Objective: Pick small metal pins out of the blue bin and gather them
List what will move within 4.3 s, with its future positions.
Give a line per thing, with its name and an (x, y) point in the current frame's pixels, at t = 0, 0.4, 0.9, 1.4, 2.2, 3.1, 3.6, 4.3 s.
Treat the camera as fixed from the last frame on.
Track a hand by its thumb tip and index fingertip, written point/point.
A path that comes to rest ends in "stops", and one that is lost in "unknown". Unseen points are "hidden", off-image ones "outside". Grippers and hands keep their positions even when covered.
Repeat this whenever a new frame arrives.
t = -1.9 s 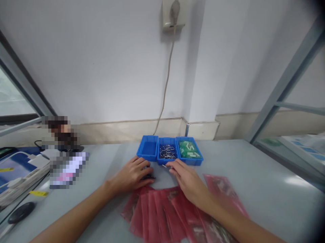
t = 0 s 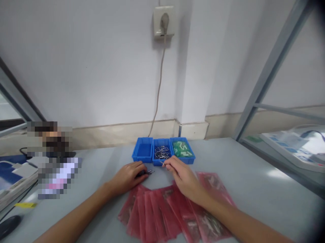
small metal pin: hidden hidden hidden hidden hidden (162, 179) (160, 177) (164, 163)
right hand: (168, 164)/(163, 168) (167, 164)/(166, 166) (168, 159)/(170, 169) (167, 160)/(167, 169) (160, 180)/(156, 182) (165, 179)/(159, 180) (164, 175)/(162, 179) (168, 164)/(162, 158)

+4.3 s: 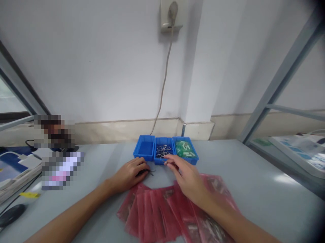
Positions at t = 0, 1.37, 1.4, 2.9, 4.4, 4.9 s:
small metal pin: (166, 162) (173, 154) (173, 154) (170, 158) (168, 159) (168, 160)
right hand: (171, 163)/(164, 157) (175, 156)/(174, 156) (175, 156)/(174, 156) (173, 160)/(171, 162) (171, 159)/(171, 164) (170, 161)/(172, 164)

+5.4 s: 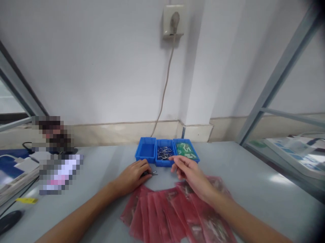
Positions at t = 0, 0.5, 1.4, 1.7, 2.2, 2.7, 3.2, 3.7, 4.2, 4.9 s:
small metal pin: hidden hidden (161, 175) (161, 176) (162, 176) (167, 168) (172, 161) (170, 163) (173, 159) hidden
right hand: (174, 157)/(169, 160) (165, 183)/(157, 185) (172, 175)/(165, 179) (171, 177)/(162, 180) (167, 177)/(164, 176) (173, 168)/(170, 171) (174, 163)/(172, 164) (172, 162)/(174, 172) (178, 155)/(173, 154) (171, 174)/(166, 176)

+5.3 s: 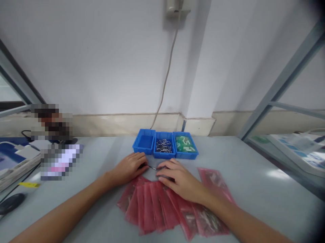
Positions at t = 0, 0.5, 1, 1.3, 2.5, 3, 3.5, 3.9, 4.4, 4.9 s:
small metal pin: (153, 168) (154, 167) (154, 166) (155, 165) (163, 168) (166, 160) (168, 152) (167, 151) (167, 153) (168, 155)
left hand: (148, 167)/(146, 168) (149, 167)/(150, 166) (149, 167)/(150, 167) (147, 167)/(152, 168) (148, 168)/(151, 166) (147, 169)/(149, 163) (146, 169)/(144, 163) (142, 168)/(138, 159) (145, 166)/(144, 161) (148, 168)/(149, 167)
right hand: (161, 178)/(156, 179) (160, 179)/(152, 173) (158, 180)/(153, 171) (159, 181)/(151, 176) (168, 167)/(163, 171) (170, 160)/(169, 165) (174, 155)/(169, 154) (174, 154)/(169, 154) (174, 155)/(169, 156) (173, 156)/(170, 157)

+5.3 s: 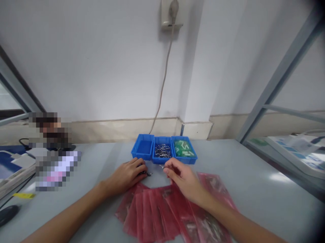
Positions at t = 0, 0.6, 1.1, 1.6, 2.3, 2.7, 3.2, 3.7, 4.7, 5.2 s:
small metal pin: (162, 167) (164, 158) hidden hidden hidden hidden hidden hidden hidden hidden
small metal pin: hidden hidden hidden (154, 177) (166, 170) (163, 167) (164, 159) (164, 159) hidden hidden
right hand: (164, 167)/(166, 173) (167, 161)/(163, 159) (157, 182)/(150, 181) (158, 176)/(153, 179) (169, 172)/(169, 173) (167, 167)/(163, 164) (169, 159)/(164, 159) (166, 162)/(169, 167) (159, 181)/(152, 185) (162, 172)/(160, 176)

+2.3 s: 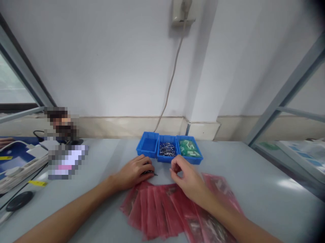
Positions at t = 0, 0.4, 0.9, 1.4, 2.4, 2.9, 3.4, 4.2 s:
small metal pin: (171, 169) (168, 166) (169, 158) (169, 158) hidden hidden hidden hidden
left hand: (153, 175)/(153, 174) (153, 175)/(153, 174) (153, 175)/(153, 174) (153, 175)/(153, 174) (156, 174)/(155, 174) (155, 175)/(156, 173) (150, 169)/(152, 166) (139, 181)/(145, 162)
right hand: (174, 171)/(174, 172) (171, 166)/(168, 163) (174, 158)/(169, 158) (171, 161)/(173, 166) (164, 179)/(157, 183) (167, 170)/(165, 174) (168, 168)/(169, 171) (168, 170)/(167, 172)

